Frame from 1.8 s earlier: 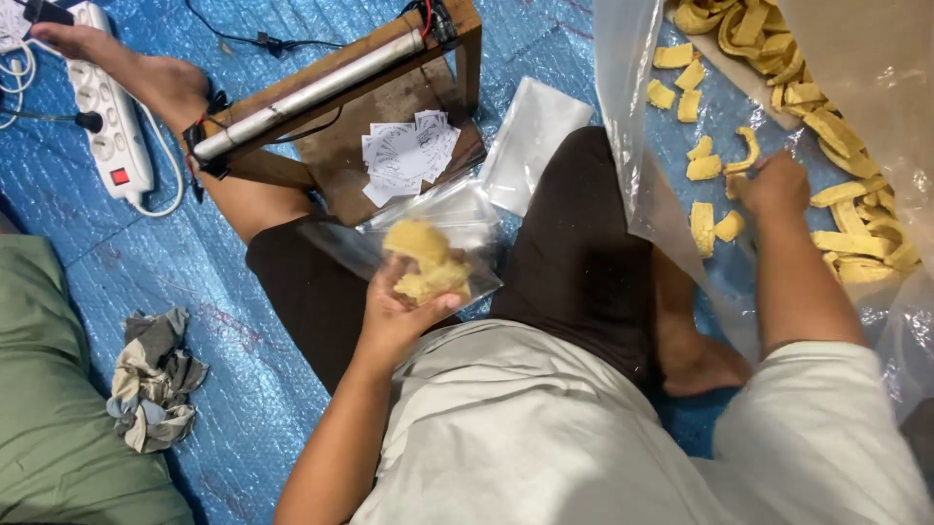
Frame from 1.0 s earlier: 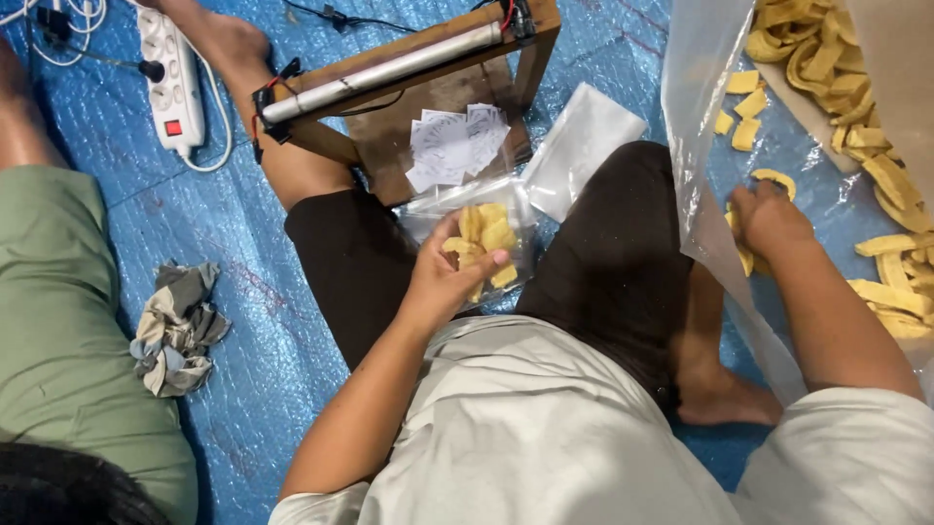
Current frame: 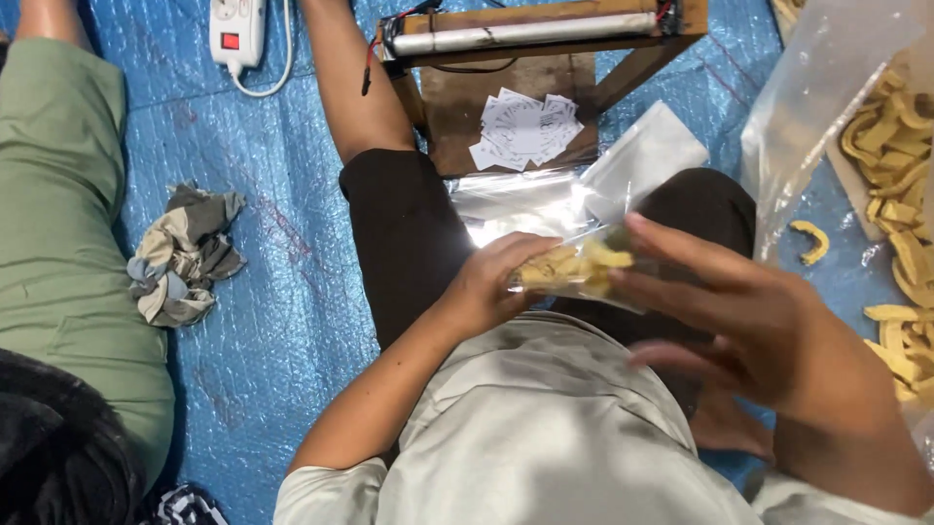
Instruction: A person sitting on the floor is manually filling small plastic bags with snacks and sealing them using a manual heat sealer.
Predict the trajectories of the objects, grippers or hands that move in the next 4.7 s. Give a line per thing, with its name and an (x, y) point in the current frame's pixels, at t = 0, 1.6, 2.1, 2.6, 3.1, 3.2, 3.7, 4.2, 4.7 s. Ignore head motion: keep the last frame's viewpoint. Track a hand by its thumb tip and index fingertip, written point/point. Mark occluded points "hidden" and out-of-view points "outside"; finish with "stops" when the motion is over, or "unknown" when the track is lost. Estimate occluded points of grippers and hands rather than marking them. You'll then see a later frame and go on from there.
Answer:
small clear plastic bag: (566, 270) (498, 265) (503, 305) (505, 306) (465, 265) (448, 261) (436, 247) (438, 242) (490, 180)
white printed paper label: hidden (777, 88) (509, 308) (521, 318) hidden hidden hidden hidden hidden
left hand: (537, 300)/(556, 242) (483, 315)/(495, 254) (481, 336)/(500, 277) (489, 343)/(504, 271) (457, 315)/(439, 249) (399, 283)/(398, 258) (411, 266)/(401, 248) (387, 275)/(388, 266) (452, 183)/(450, 181)
right hand: (633, 351)/(614, 288) (828, 164)/(834, 131) (568, 314)/(541, 304) (554, 311)/(557, 301) (520, 294)/(495, 280) (515, 288)/(490, 272) (503, 278)/(502, 260) (527, 261)/(508, 247) (538, 171)/(552, 178)

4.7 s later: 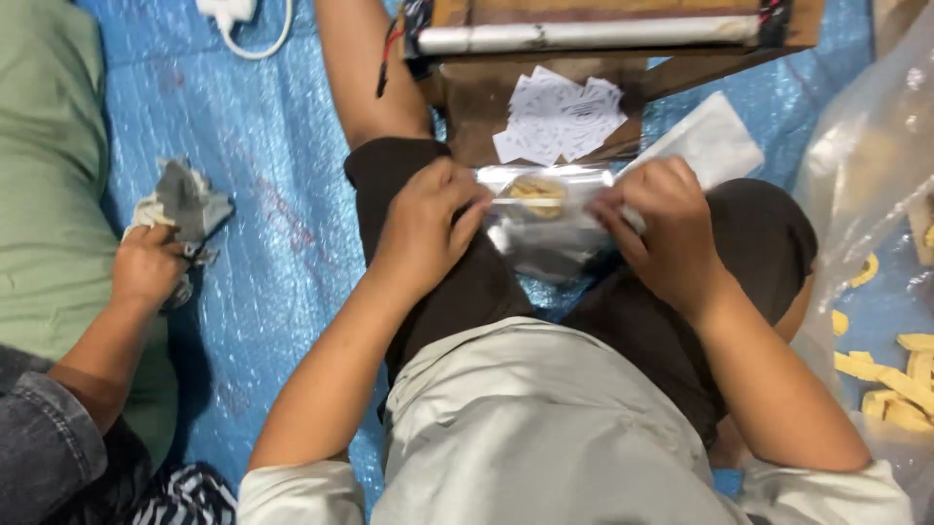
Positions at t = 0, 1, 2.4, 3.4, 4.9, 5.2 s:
small clear plastic bag: (534, 201) (619, 155) (588, 337) hidden hidden hidden
small clear plastic bag: hidden hidden hidden (580, 230) (582, 311) (600, 323)
white printed paper label: hidden (617, 120) (579, 316) hidden hidden hidden
left hand: (488, 203)/(487, 201) (569, 78)/(571, 76) (597, 358)/(533, 223) (570, 242)/(572, 230) (574, 305)/(579, 305) (568, 330)/(585, 289)
right hand: (593, 194)/(607, 200) (715, 68)/(712, 70) (595, 386)/(619, 246) (604, 203)/(608, 211) (602, 294)/(591, 214) (615, 322)/(620, 292)

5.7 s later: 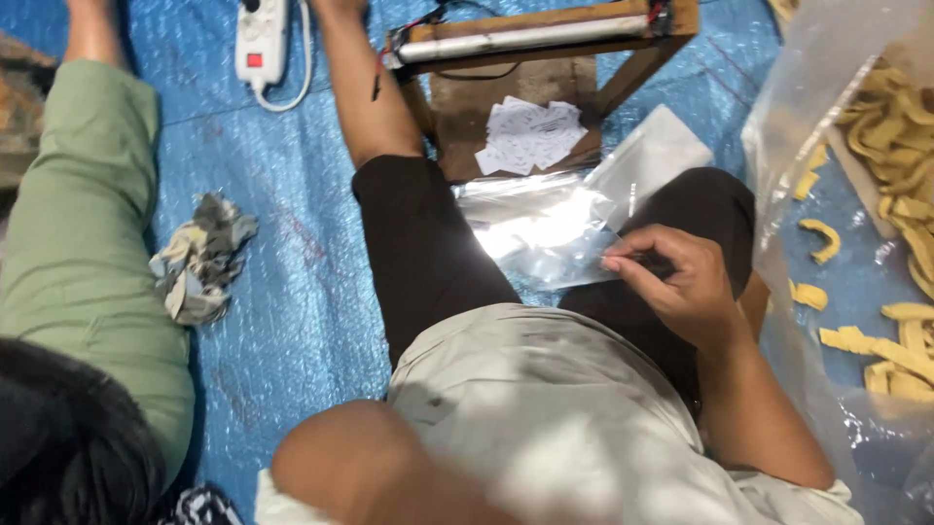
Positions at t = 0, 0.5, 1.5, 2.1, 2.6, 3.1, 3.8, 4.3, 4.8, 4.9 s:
small clear plastic bag: (562, 255) (585, 235) (636, 239) (615, 249) (605, 249) (607, 233) (606, 240) (596, 234) stops
left hand: (305, 150)/(309, 109) (437, 226)/(407, 164) (592, 237)/(588, 231) (568, 224)/(569, 183) (562, 239)/(574, 224) (560, 229)/(571, 215) (562, 228)/(568, 215) (560, 225)/(565, 212) (559, 221)/(572, 206) (561, 221)/(574, 210)
right hand: (604, 262)/(607, 258) (640, 258)/(638, 254) (818, 274)/(821, 269) (856, 315)/(863, 311) (875, 259)/(877, 267) (776, 236)/(811, 163) (781, 232)/(807, 218) (737, 240)/(761, 232) (784, 196)/(822, 186) (776, 201)/(820, 179)

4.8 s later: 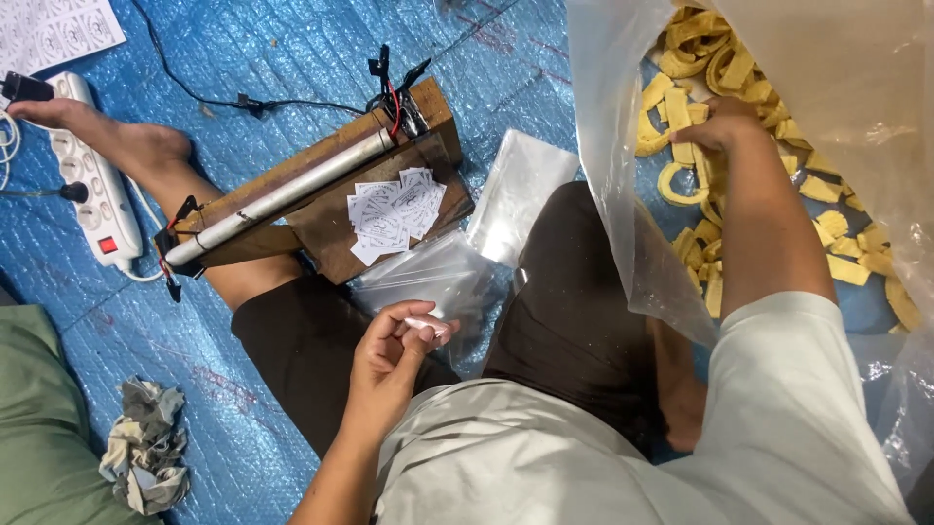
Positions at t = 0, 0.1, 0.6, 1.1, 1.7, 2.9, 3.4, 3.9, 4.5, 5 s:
small clear plastic bag: (467, 318) (466, 319) (424, 334) (425, 427) (390, 422) (363, 363) (328, 389) (335, 363) (349, 428) (314, 452)
handful of yellow snack strips: (683, 128) (679, 134) (659, 268) (449, 402) (387, 415) (362, 364) (329, 389) (335, 363) (333, 432) (304, 450)
white printed paper label: hidden hidden hidden hidden hidden hidden (410, 185) (417, 180) (362, 424) (302, 479)
left hand: (423, 333)/(432, 309) (425, 332)/(435, 311) (429, 345)/(431, 333) (398, 409)/(418, 381) (374, 402)/(398, 372) (370, 375)/(377, 348) (341, 409)/(342, 378) (350, 382)/(340, 350) (340, 480)/(328, 410) (335, 510)/(279, 441)
right hand: (674, 146)/(709, 118) (668, 154)/(703, 111) (630, 310)/(640, 213) (444, 416)/(423, 380) (412, 449)/(386, 433) (429, 207)/(420, 184) (428, 198)/(424, 188) (434, 187)/(433, 167) (396, 393)/(381, 396) (397, 425)/(367, 442)

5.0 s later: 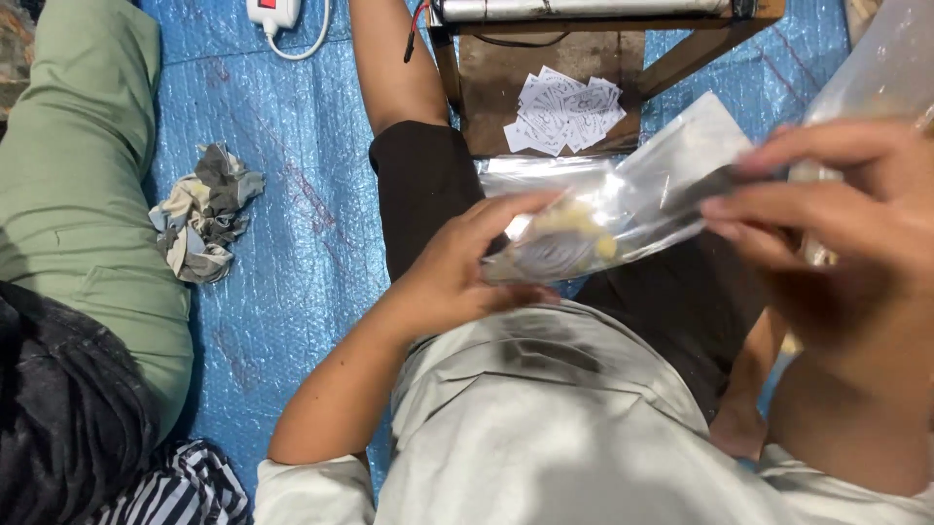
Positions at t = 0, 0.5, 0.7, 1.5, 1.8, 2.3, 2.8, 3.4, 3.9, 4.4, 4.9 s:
small clear plastic bag: (576, 236) (497, 218) (486, 214) (514, 186) (583, 121) (622, 112) (629, 110) (589, 170) (571, 234) hidden hidden
handful of yellow snack strips: (566, 230) (489, 206) (475, 204) (509, 179) (581, 116) (627, 123) (635, 117) (581, 172) (574, 235) hidden hidden
white printed paper label: (543, 257) hidden hidden hidden hidden (596, 141) (604, 136) (582, 209) (558, 287) hidden hidden
left hand: (549, 303)/(556, 207) (468, 244)/(473, 210) (459, 248)/(460, 222) (453, 205)/(467, 180) (543, 110)/(539, 107) (577, 46)/(581, 46) (578, 44)/(582, 41) (530, 143)/(531, 153) (551, 207)/(527, 153) (595, 225)/(592, 210) (553, 233)/(549, 237)
right hand: (706, 243)/(687, 238) (557, 262)/(563, 238) (556, 261)/(555, 247) (576, 221)/(570, 200) (643, 92)/(649, 103) (703, 47)/(701, 48) (708, 42)/(708, 42) (705, 129)/(698, 137) (563, 291)/(621, 186) (667, 197)/(660, 177) (609, 236)/(606, 204)

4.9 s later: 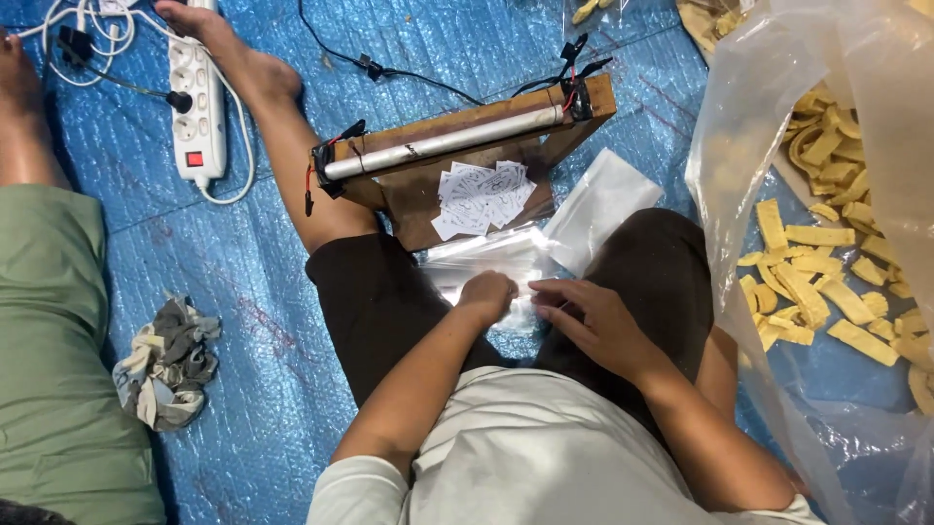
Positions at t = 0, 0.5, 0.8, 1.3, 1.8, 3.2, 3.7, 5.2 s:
small clear plastic bag: (520, 296) (555, 367) (552, 418) (549, 411) (549, 365) (568, 344) (593, 381) (583, 321)
handful of yellow snack strips: hidden hidden hidden hidden hidden (756, 190) (636, 394) (584, 315)
left hand: (512, 294)/(510, 298) (536, 377)/(561, 345) (550, 421)/(554, 409) (540, 384)/(529, 375) (533, 326)/(535, 275) (545, 339)/(557, 329) (590, 362)/(604, 344) (590, 347)/(592, 291)
right hand: (541, 312)/(530, 283) (590, 348)/(590, 311) (552, 432)/(554, 396) (612, 373)/(654, 355) (806, 212)/(812, 206) (742, 214)/(759, 161) (623, 436)/(626, 381) (794, 294)/(813, 276)

